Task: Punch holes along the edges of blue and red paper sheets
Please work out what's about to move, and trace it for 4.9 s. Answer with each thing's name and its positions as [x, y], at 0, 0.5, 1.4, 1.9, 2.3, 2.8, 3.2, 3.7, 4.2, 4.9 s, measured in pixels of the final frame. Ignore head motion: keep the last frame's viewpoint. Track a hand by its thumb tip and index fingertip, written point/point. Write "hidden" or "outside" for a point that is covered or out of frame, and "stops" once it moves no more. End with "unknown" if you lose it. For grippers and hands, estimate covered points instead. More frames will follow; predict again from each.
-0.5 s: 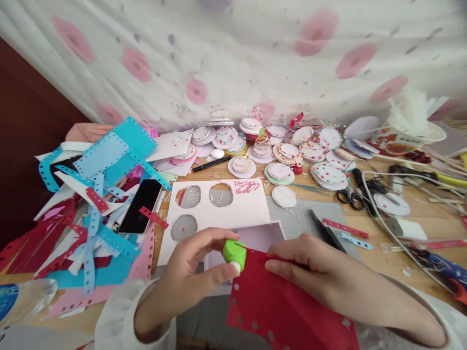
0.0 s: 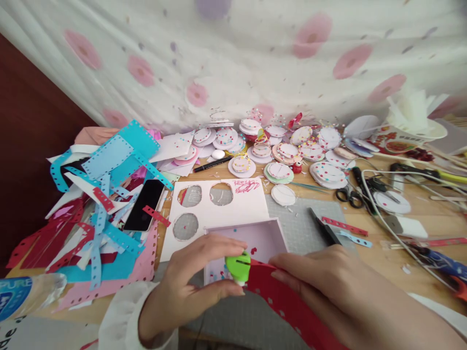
green craft hole punch: [238, 267] [243, 271] [246, 257] [247, 255] [249, 253] [242, 243] [244, 242] [239, 255] [218, 257] [246, 251]
red paper sheet with punched edges: [292, 306] [301, 307] [297, 303] [297, 302] [297, 302] [281, 277] [275, 289] [292, 300] [319, 310] [280, 302]
left hand: [240, 293]/[246, 255] [247, 298]/[249, 253] [258, 284]/[250, 244] [262, 281]/[253, 244] [261, 272]/[255, 241] [255, 255]/[250, 238] [250, 254]/[253, 242] [251, 276]/[251, 248] [217, 243]/[235, 260] [251, 235]/[249, 254]
right hand: [282, 281]/[285, 300] [297, 283]/[297, 301] [277, 259]/[284, 283] [276, 260]/[283, 286] [276, 258]/[274, 279] [263, 242]/[255, 223] [241, 261]/[241, 248] [283, 266]/[276, 269] [324, 275]/[318, 274] [285, 285]/[270, 288]

